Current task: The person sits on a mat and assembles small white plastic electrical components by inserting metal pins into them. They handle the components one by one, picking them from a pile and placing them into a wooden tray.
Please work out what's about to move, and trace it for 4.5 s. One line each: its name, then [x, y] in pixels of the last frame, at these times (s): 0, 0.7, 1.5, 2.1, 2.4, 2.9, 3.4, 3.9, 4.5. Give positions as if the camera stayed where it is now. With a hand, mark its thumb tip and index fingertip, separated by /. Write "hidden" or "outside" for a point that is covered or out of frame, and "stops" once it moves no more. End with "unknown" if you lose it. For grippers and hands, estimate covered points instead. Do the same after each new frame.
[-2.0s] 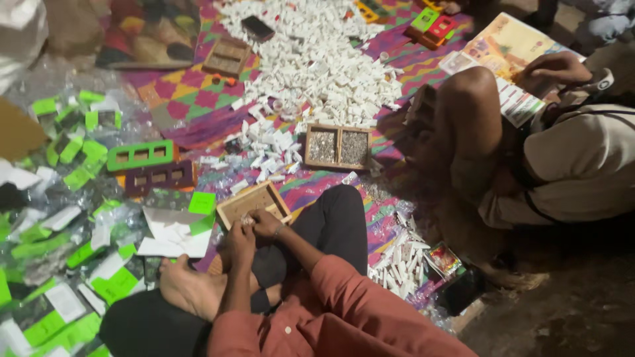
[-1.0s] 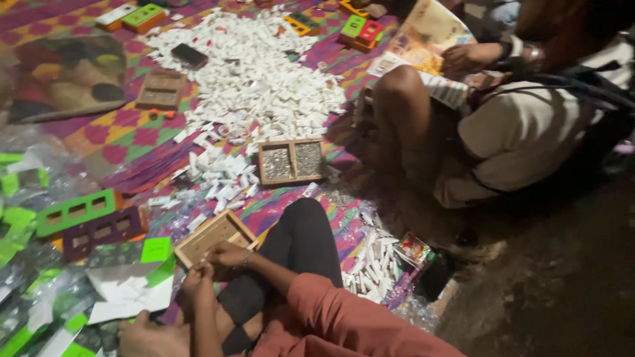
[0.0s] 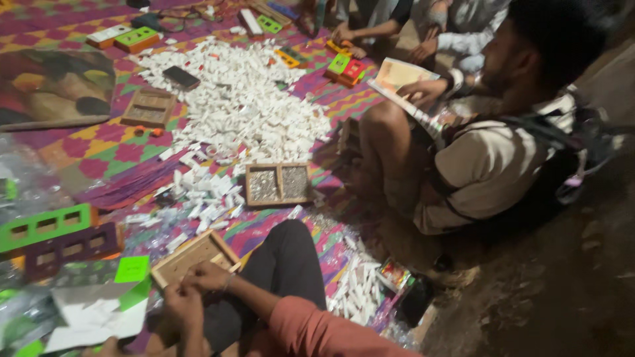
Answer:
small white plastic component: [186, 282] [188, 285] [188, 286] [188, 287] [202, 282] [194, 288] [186, 295] [178, 301] [186, 297]
left hand: [183, 276]/[178, 281] [195, 283]/[195, 284] [175, 287]/[178, 279] [190, 283]/[190, 280] [204, 283]/[207, 283] [194, 286]/[192, 283] [186, 286]/[181, 285] [182, 291]/[178, 293] [182, 293]/[180, 291]
right hand: [175, 281]/[180, 284] [186, 278]/[189, 282] [198, 251]/[199, 259] [186, 265]/[186, 276] [197, 253]/[196, 265] [241, 220]/[240, 220] [234, 216]/[235, 215] [195, 287]/[195, 277] [201, 305]/[195, 301]

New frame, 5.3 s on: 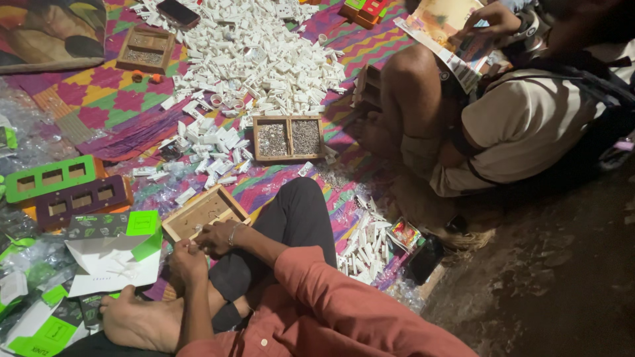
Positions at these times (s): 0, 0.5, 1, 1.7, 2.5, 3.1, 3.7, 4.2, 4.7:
small white plastic component: [193, 242] [197, 242] [193, 240] [193, 234] [194, 228] [197, 232] [193, 230] [192, 234] [198, 229]
left hand: [194, 240]/[189, 239] [193, 242]/[192, 234] [182, 234]/[184, 240] [149, 259]/[137, 253] [192, 229]/[193, 227] [200, 228]/[199, 232] [202, 229]/[206, 229] [201, 226]/[208, 224] [199, 227]/[208, 233]
right hand: [204, 256]/[190, 243] [207, 251]/[202, 244] [213, 249]/[199, 244] [196, 237]/[205, 238] [189, 241]/[189, 238] [190, 226]/[190, 223] [191, 230]/[200, 233] [188, 231]/[192, 240] [191, 225]/[196, 231]

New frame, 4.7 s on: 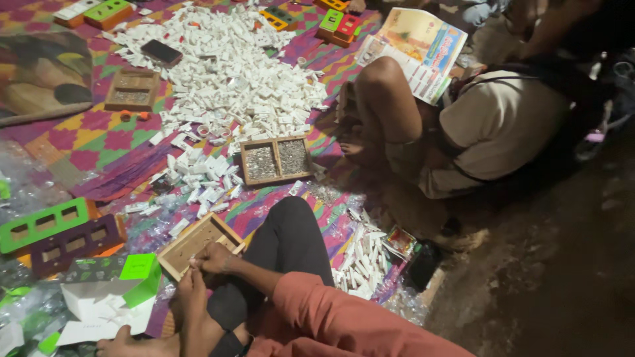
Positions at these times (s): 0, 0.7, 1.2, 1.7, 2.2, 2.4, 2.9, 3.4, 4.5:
left hand: [196, 263]/[205, 267] [190, 257]/[199, 254] [198, 261]/[198, 257] [195, 268]/[196, 260] [197, 271]/[194, 275] [201, 269]/[204, 274] [204, 268]/[203, 266] [215, 270]/[210, 268] [192, 262]/[191, 259]
right hand: [187, 261]/[193, 267] [183, 258]/[184, 267] [182, 258]/[184, 255] [181, 276]/[184, 278] [186, 266]/[198, 278] [191, 263]/[200, 273] [189, 259]/[195, 262] [195, 252]/[202, 252] [193, 261]/[194, 260]

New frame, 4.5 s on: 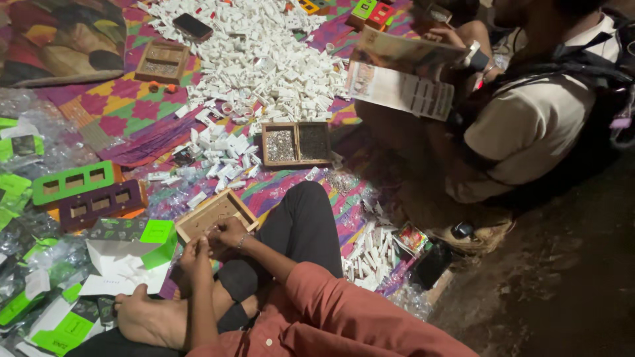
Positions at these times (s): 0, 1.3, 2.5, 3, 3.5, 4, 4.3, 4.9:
small white plastic component: [207, 233] [208, 240] [205, 239] [196, 243] [191, 242] [197, 237] stops
left hand: [204, 234]/[204, 231] [197, 225]/[206, 226] [190, 237]/[196, 238] [188, 235]/[198, 234] [196, 233]/[198, 233] [194, 233]/[198, 232] [196, 230]/[197, 229] [198, 227]/[199, 225]
right hand: [205, 233]/[206, 232] [203, 233]/[203, 233] [196, 238]/[202, 234] [193, 227]/[197, 233] [186, 229]/[192, 233] [191, 239]/[190, 235] [198, 237]/[199, 240] [197, 239]/[198, 241]

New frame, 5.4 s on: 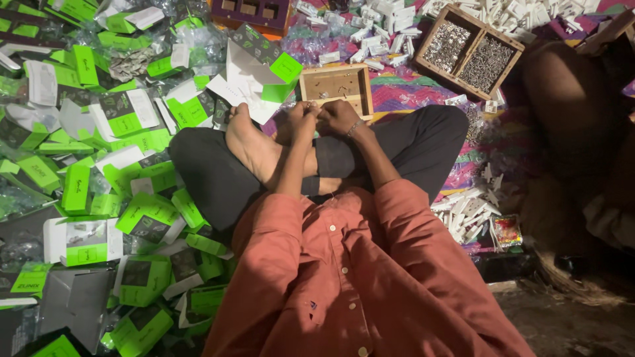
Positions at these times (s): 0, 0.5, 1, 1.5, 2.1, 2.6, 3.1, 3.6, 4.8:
left hand: [319, 95]/[319, 99] [306, 97]/[311, 102] [314, 97]/[309, 94] [321, 95]/[311, 100] [310, 101]/[304, 102] [310, 100]/[307, 99] [310, 101]/[309, 100] [318, 95]/[312, 96] [320, 98]/[321, 100]
right hand: [309, 107]/[315, 109] [303, 127]/[310, 127] [378, 94]/[375, 82] [385, 93]/[393, 86] [312, 111]/[314, 102] [315, 105]/[322, 92] [315, 105]/[319, 98] [318, 105]/[323, 91] [312, 104]/[311, 100]

